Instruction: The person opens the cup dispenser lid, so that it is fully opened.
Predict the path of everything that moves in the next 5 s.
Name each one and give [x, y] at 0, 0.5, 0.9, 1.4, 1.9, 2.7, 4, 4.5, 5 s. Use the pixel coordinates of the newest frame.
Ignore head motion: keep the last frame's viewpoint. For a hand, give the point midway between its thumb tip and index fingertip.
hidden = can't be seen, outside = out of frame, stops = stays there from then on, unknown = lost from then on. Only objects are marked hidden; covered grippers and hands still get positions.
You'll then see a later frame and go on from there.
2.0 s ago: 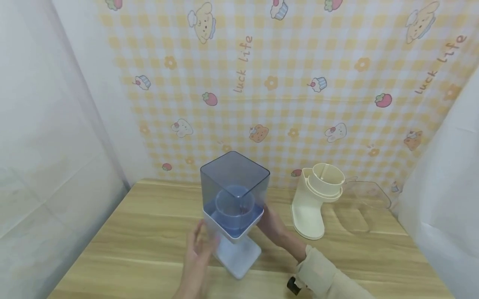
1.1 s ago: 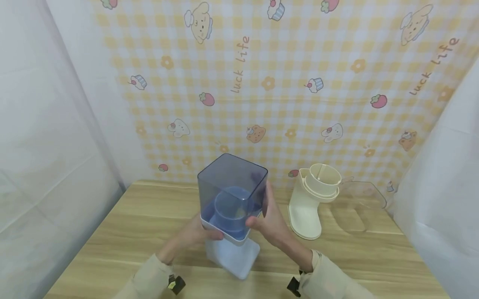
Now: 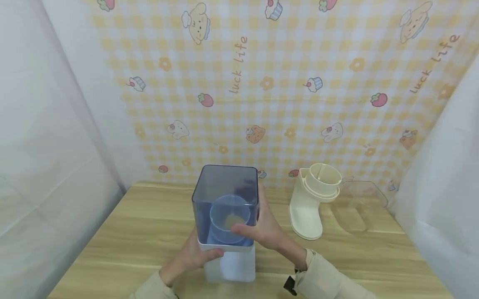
translucent blue-gray dispenser lid: [227, 204] [227, 204] [227, 203] [228, 204] [228, 205] [228, 204] [221, 204] [220, 202] [241, 168]
left hand: [219, 236] [221, 235] [220, 234] [219, 233] [219, 232] [217, 232] [222, 235] [223, 234] [214, 225]
right hand: [239, 197] [239, 197] [237, 198] [238, 199] [237, 202] [239, 199] [229, 200] [228, 198] [248, 164]

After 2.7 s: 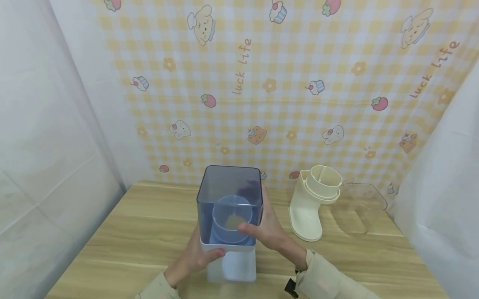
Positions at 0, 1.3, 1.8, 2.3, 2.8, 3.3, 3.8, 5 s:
translucent blue-gray dispenser lid: [230, 204] [223, 204] [221, 202] [243, 169] [246, 155] [235, 174] [222, 186] [236, 191]
right hand: [242, 199] [232, 200] [231, 198] [251, 164] [256, 148] [243, 167] [232, 187] [246, 195]

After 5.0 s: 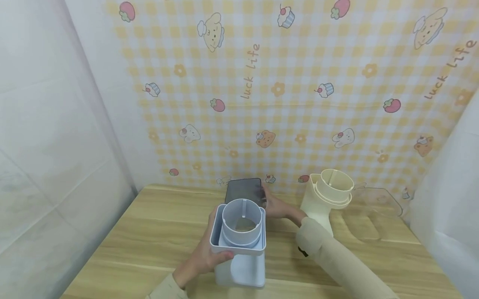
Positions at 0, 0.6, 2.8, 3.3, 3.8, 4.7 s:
translucent blue-gray dispenser lid: [245, 194] [251, 196] [253, 202] stops
light blue cup dispenser base: [239, 248] [240, 247] hidden [232, 260] [219, 261] [203, 247]

